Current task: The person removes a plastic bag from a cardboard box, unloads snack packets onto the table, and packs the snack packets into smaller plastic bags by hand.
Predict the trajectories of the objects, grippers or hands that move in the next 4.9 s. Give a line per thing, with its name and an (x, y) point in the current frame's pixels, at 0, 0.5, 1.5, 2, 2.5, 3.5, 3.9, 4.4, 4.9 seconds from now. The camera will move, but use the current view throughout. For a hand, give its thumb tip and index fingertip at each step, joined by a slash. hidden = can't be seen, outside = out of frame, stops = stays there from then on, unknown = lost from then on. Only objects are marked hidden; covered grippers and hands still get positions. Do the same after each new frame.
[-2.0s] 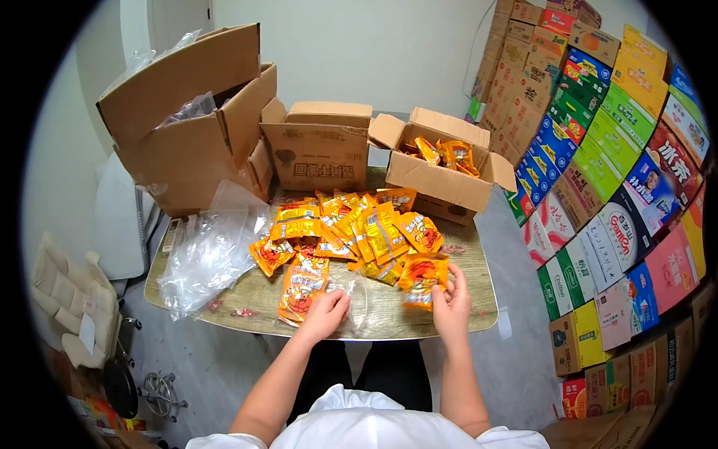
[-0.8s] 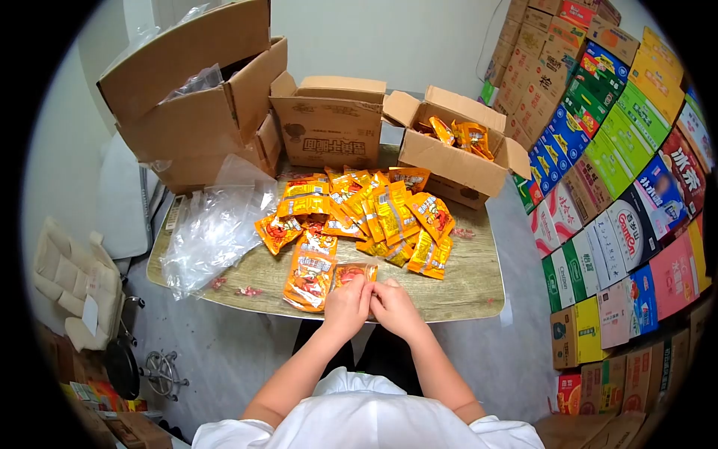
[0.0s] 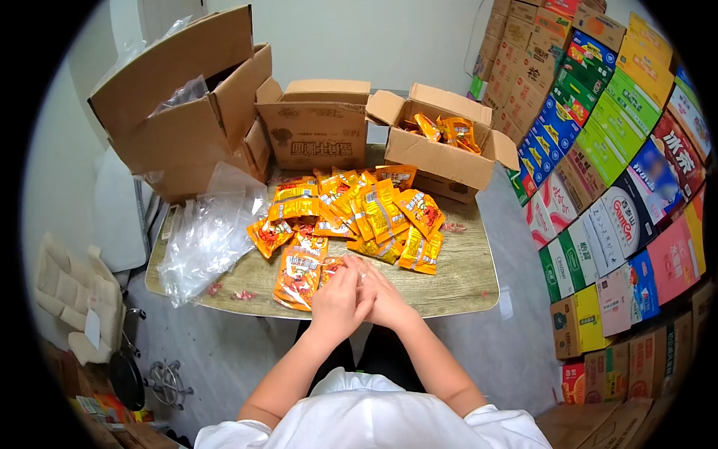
orange snack packet: (418, 210) (418, 210) (418, 209) (445, 213) (383, 298) (370, 286) (342, 288) (339, 291) (344, 286)
left hand: (369, 292)/(355, 283) (358, 290)/(350, 273) (333, 280)/(329, 287) (340, 283)/(334, 287) (343, 286)/(335, 291) (359, 291)/(351, 294) (362, 290)/(355, 291) (325, 273)/(317, 257) (362, 301)/(358, 272)
right hand: (349, 299)/(344, 274) (355, 308)/(349, 289) (419, 211)/(440, 190) (446, 220)/(451, 211) (394, 293)/(400, 276) (383, 286)/(383, 272) (363, 307)/(354, 284) (362, 305)/(361, 290) (357, 313)/(355, 303)

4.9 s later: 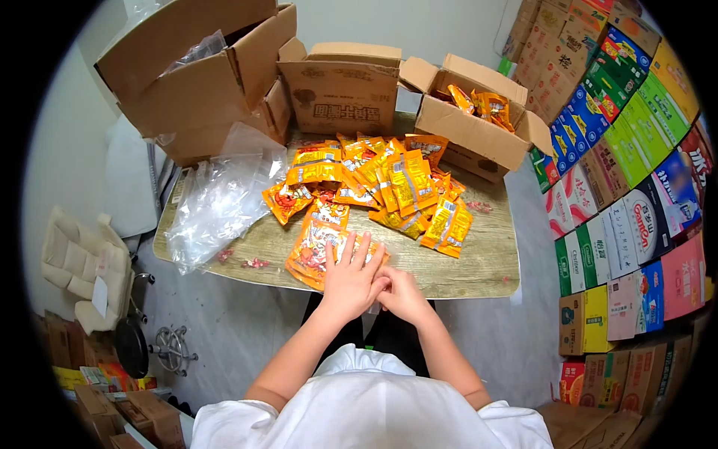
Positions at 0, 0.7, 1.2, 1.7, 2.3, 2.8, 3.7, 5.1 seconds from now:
clear zip bag for snack packets: (335, 256) (341, 258) (342, 259) (364, 240) (379, 248) (378, 252) (384, 278) (394, 298)
left hand: (382, 277)/(380, 245) (392, 318)/(390, 269) (360, 292)/(375, 274) (294, 228)/(315, 206) (317, 236)/(346, 219) (327, 243)/(342, 225) (353, 257)/(368, 246) (389, 275)/(388, 272)
right hand: (375, 289)/(374, 278) (420, 272)/(421, 272) (417, 277)/(419, 275) (420, 273)/(419, 262) (418, 283)/(426, 253) (421, 278)/(425, 257) (425, 226)/(423, 228) (399, 267)/(402, 264)

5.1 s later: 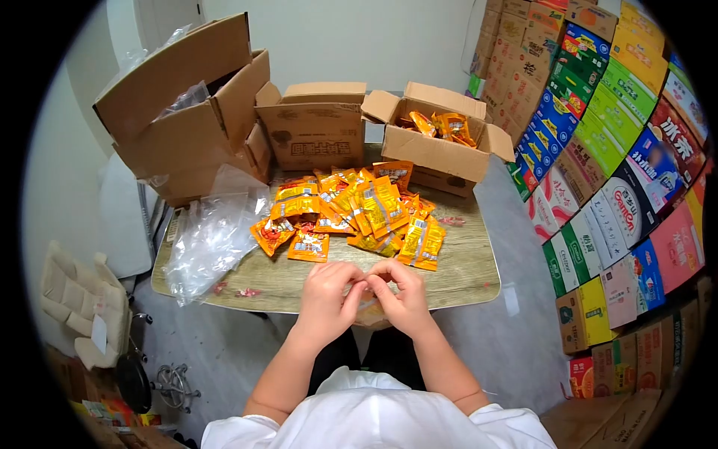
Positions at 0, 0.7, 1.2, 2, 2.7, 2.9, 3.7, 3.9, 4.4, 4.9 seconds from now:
clear zip bag for snack packets: (368, 305) (379, 297) (381, 295) (416, 300) (381, 259) (391, 266) (468, 246) stops
left hand: (361, 285)/(359, 282) (351, 286)/(347, 287) (335, 285)/(331, 286) (361, 302)/(382, 280) (362, 277)/(360, 261) (380, 287)/(369, 262) (364, 293)/(365, 285) (349, 287)/(349, 279) (246, 254)/(228, 241) (199, 243)/(193, 239)
right hand: (370, 278)/(373, 275) (406, 267)/(406, 272) (418, 260)/(416, 266) (436, 232)/(429, 237) (429, 259)/(405, 248) (399, 274)/(412, 250) (444, 247)/(459, 227) (444, 247)/(457, 226) (446, 248)/(459, 228) (349, 266)/(353, 253)

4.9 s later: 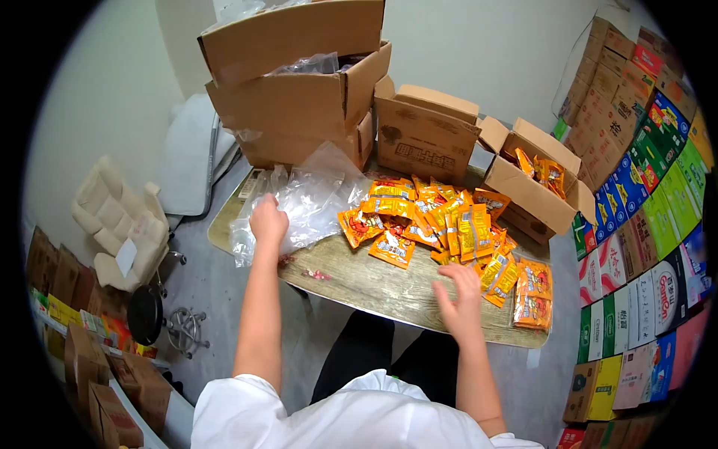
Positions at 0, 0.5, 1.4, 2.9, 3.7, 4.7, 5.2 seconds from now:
clear zip bag for snack packets: (275, 219) (354, 253) (395, 265) (397, 292) (392, 290) (382, 291) (389, 295)
orange snack packet: (499, 277) (499, 277) (499, 277) (499, 277) (519, 273) (435, 287) (422, 296)
left hand: (278, 211)/(273, 205) (339, 225)/(350, 226) (432, 291)/(406, 266) (409, 288)/(402, 292) (405, 290)/(399, 295) (420, 292)/(414, 297) (428, 293)/(422, 299)
right hand: (440, 283)/(447, 272) (393, 302)/(401, 277) (421, 289)/(424, 278) (459, 283)/(463, 276) (516, 289)/(522, 263) (440, 297)/(446, 289) (426, 304)/(426, 292)

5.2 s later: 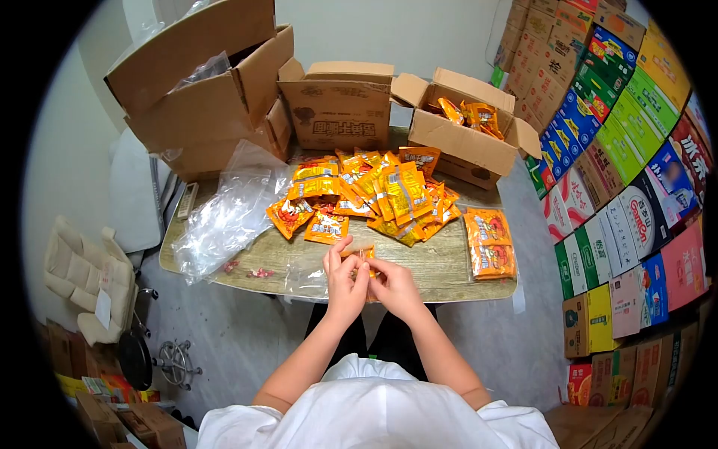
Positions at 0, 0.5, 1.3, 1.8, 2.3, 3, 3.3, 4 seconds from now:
orange snack packet: (406, 192) (403, 190) (428, 243) (390, 275) (377, 267) (355, 267) (348, 267) (325, 267)
left hand: (365, 265)/(361, 273) (366, 266)/(362, 271) (359, 261)/(356, 266) (359, 263)/(355, 269) (365, 266)/(361, 273) (371, 265)/(367, 270) (369, 265)/(364, 270) (390, 286)/(384, 287)
right hand: (368, 278)/(365, 265) (391, 208)/(406, 189) (437, 251)/(450, 225) (405, 276)/(396, 264) (391, 269)/(383, 255) (370, 276)/(368, 267) (373, 277)/(371, 272) (348, 287)/(348, 279)

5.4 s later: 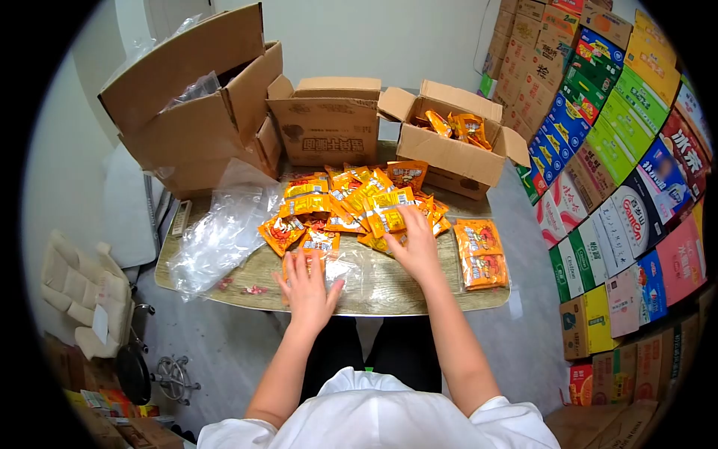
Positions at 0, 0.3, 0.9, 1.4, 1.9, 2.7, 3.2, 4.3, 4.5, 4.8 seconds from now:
orange snack packet: (392, 217) (388, 214) (421, 207) (422, 258) (403, 299) (374, 293) (351, 283) stops
orange snack packet: (380, 242) (380, 242) (380, 242) (380, 242) (380, 242) (380, 242) (380, 242) (385, 246) (412, 266) (432, 275)
left hand: (335, 281)/(311, 256) (370, 283)/(360, 258) (353, 292)/(359, 279) (358, 309)/(368, 299) (361, 291)/(354, 292) (371, 296)/(364, 298) (373, 291)/(367, 293) (367, 290)/(361, 294) stops
right hand: (387, 236)/(398, 206) (365, 244)/(381, 198) (427, 224)/(426, 202) (421, 262)/(436, 246) (411, 297)/(418, 272) (381, 289)/(387, 268) (367, 291)/(358, 267) (391, 264)/(399, 256) (426, 285)/(429, 278) (435, 300)/(437, 297)

